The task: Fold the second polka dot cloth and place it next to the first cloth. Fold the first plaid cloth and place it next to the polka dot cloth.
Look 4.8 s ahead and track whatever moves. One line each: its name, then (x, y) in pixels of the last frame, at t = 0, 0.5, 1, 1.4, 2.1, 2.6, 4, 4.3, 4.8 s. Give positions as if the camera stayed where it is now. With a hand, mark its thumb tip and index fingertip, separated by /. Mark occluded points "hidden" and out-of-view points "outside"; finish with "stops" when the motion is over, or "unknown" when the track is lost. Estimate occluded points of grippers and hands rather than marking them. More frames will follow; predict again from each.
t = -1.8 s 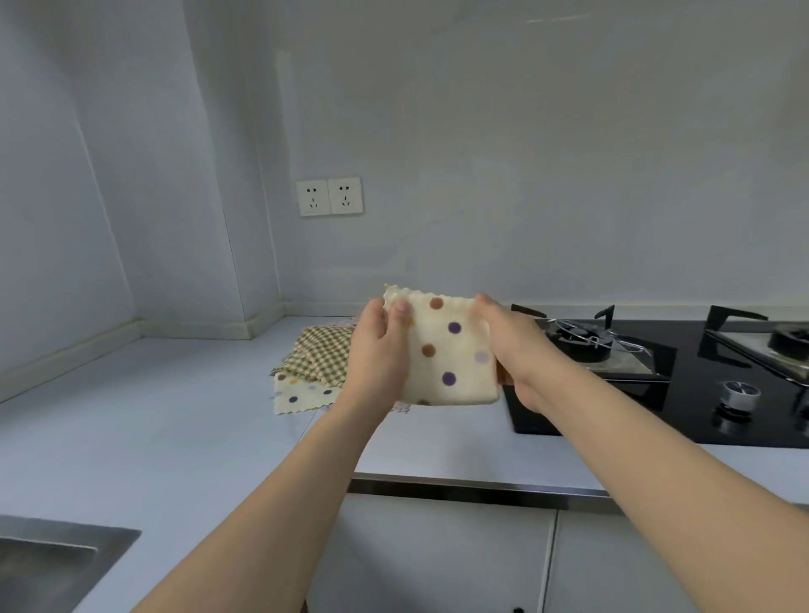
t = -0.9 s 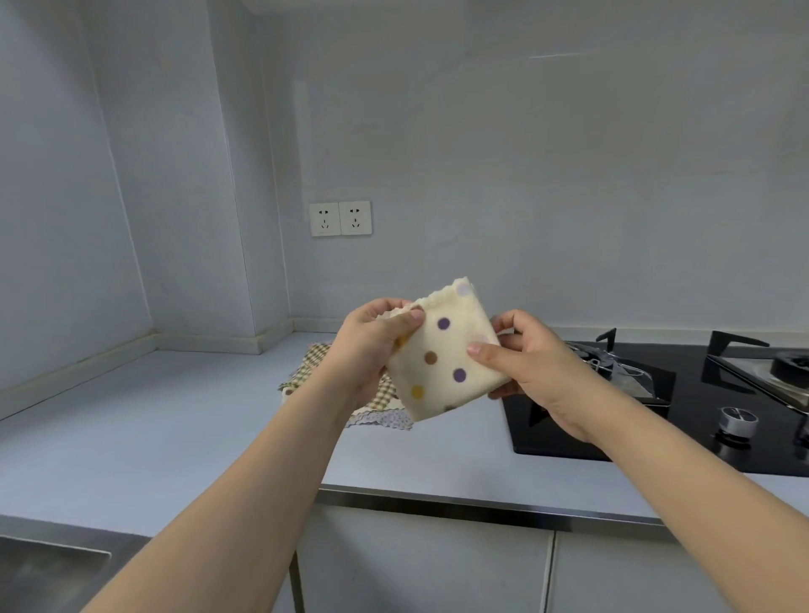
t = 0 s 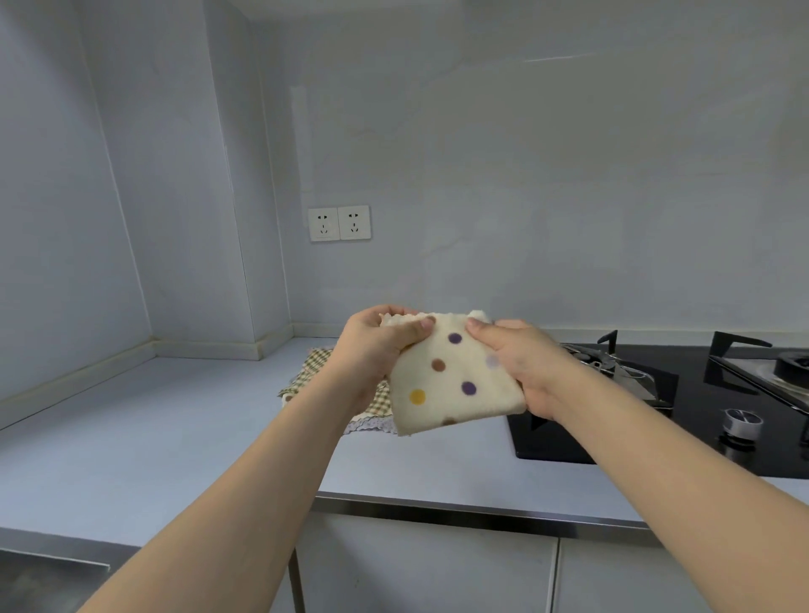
cream polka dot cloth: (451, 372) (447, 358) (436, 369) (463, 306) (741, 255) outside outside stops
left hand: (431, 322)/(424, 324) (406, 319)/(412, 340) (403, 336)/(407, 351) (433, 273)/(438, 283) (698, 208)/(698, 221) outside outside (748, 278)/(725, 266) (617, 284)/(596, 278)
right hand: (461, 316)/(453, 337) (488, 310)/(488, 334) (467, 333)/(464, 350) (496, 273)/(487, 290) (793, 219)/(774, 242) outside outside (806, 273)/(790, 262) (677, 280)/(657, 271)

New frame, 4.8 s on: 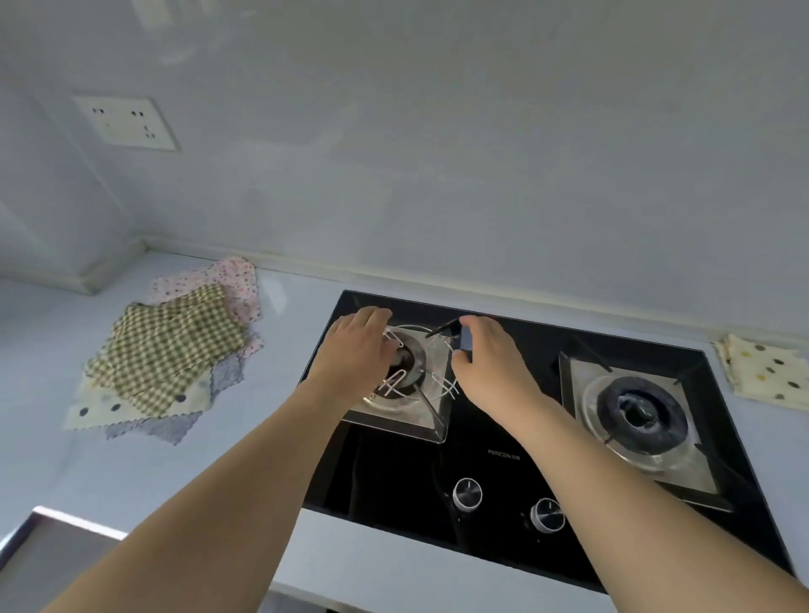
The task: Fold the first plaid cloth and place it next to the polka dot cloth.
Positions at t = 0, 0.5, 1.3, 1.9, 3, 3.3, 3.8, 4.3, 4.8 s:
green plaid cloth: (167, 346) (167, 346) (200, 343) (137, 411) (207, 418) (202, 423) (203, 419) (191, 433) (186, 433)
left hand: (393, 334)/(388, 306) (171, 339)/(177, 324) (152, 348)/(154, 353) outside (99, 457)/(105, 462) (86, 484)/(96, 480) (91, 467)/(100, 464) (81, 477)/(71, 474) (51, 464)/(44, 470)
right hand: (459, 347)/(461, 313) (248, 348)/(253, 320) (190, 358)/(198, 345) (60, 399)/(74, 407) (199, 475)/(193, 468) (206, 475)/(193, 469) (165, 495)/(185, 469) (196, 472)/(188, 476) (185, 429)/(159, 431)

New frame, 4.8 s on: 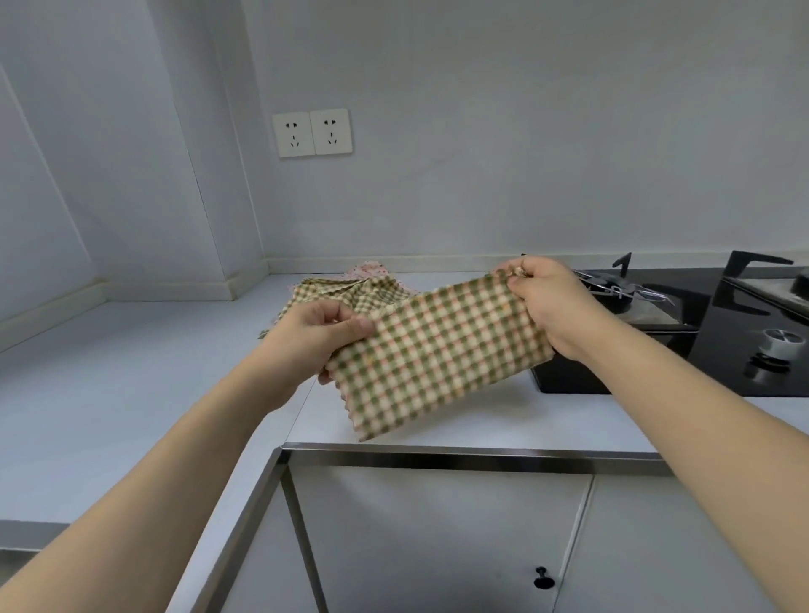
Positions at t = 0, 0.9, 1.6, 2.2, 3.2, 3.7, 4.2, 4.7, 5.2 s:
green plaid cloth: (439, 353) (413, 385) (425, 378) (458, 381) (459, 389) (467, 397) (476, 398) (467, 366) (475, 375)
left hand: (374, 322)/(359, 335) (342, 369)/(358, 371) (346, 366)/(353, 375) (451, 338)/(435, 349) (439, 350)/(435, 357) (437, 345)/(443, 350) (442, 328)/(431, 370) (434, 333)/(439, 347) (441, 325)/(439, 345)
right hand: (509, 277)/(486, 277) (393, 392)/(402, 367) (392, 402)/(416, 423) (499, 372)/(496, 357) (495, 360)/(495, 350) (489, 364)/(476, 357) (507, 353)/(493, 351) (494, 333)/(484, 350) (524, 329)/(508, 341)

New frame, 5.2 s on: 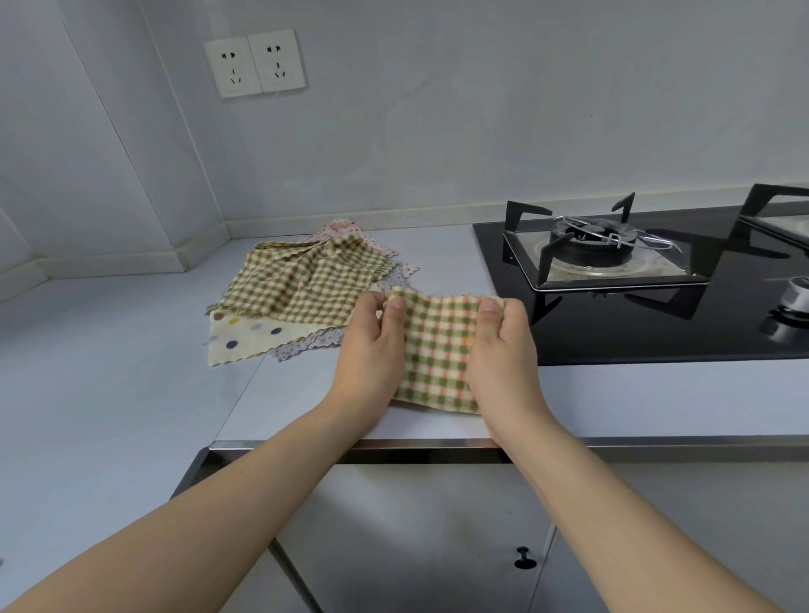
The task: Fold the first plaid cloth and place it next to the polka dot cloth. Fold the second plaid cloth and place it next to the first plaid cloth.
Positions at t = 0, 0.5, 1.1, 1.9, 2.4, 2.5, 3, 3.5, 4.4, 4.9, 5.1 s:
green plaid cloth: (439, 351) (447, 341) (463, 248) outside outside outside outside outside outside outside outside
left hand: (396, 293)/(397, 316) (397, 289)/(401, 307) (424, 200)/(428, 216) (785, 64)/(784, 84) outside outside outside outside outside outside outside
right hand: (496, 294)/(479, 309) (506, 286)/(489, 299) (505, 189)/(496, 207) outside outside outside outside outside outside outside outside

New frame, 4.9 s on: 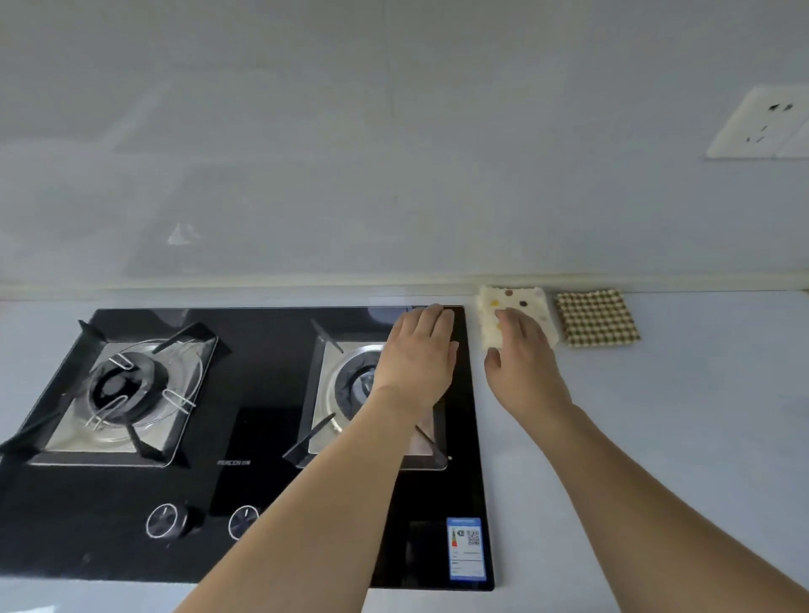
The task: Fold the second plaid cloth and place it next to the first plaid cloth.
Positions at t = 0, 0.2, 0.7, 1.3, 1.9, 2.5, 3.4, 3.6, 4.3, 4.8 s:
left hand: (452, 341)/(446, 313) (359, 349)/(356, 315) (185, 370)/(183, 333) outside outside outside outside outside outside outside
right hand: (499, 355)/(502, 320) (415, 367)/(424, 326) (235, 373)/(247, 330) (3, 390)/(20, 347) outside outside outside outside outside outside

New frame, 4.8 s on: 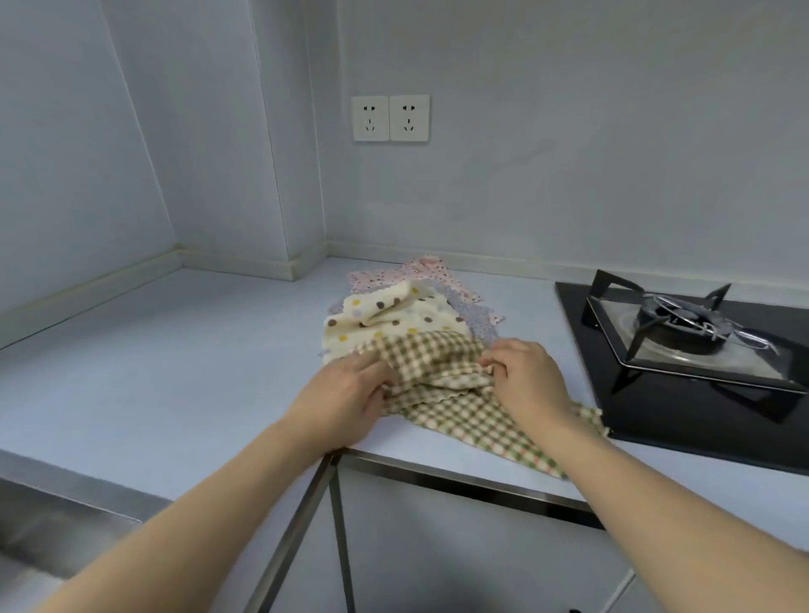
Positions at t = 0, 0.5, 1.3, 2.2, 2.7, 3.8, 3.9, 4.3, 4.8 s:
green plaid cloth: (427, 367) (428, 367) (371, 348) (325, 344) (424, 344) (408, 347) (399, 318) (418, 393) (418, 393)
left hand: (377, 388)/(390, 384) (403, 409)/(398, 395) (292, 260)/(307, 259) (248, 250)/(258, 252) (325, 298)/(327, 299) (311, 300)/(324, 302) (306, 290)/(322, 288) (342, 422)/(347, 431) (394, 405)/(395, 370)
right hand: (503, 361)/(480, 361) (511, 362)/(490, 360) (479, 346)/(455, 349) (376, 357)/(386, 366) (499, 310)/(499, 293) (486, 310)/(479, 313) (481, 286)/(473, 286) (500, 419)/(500, 423) (427, 387)/(435, 351)

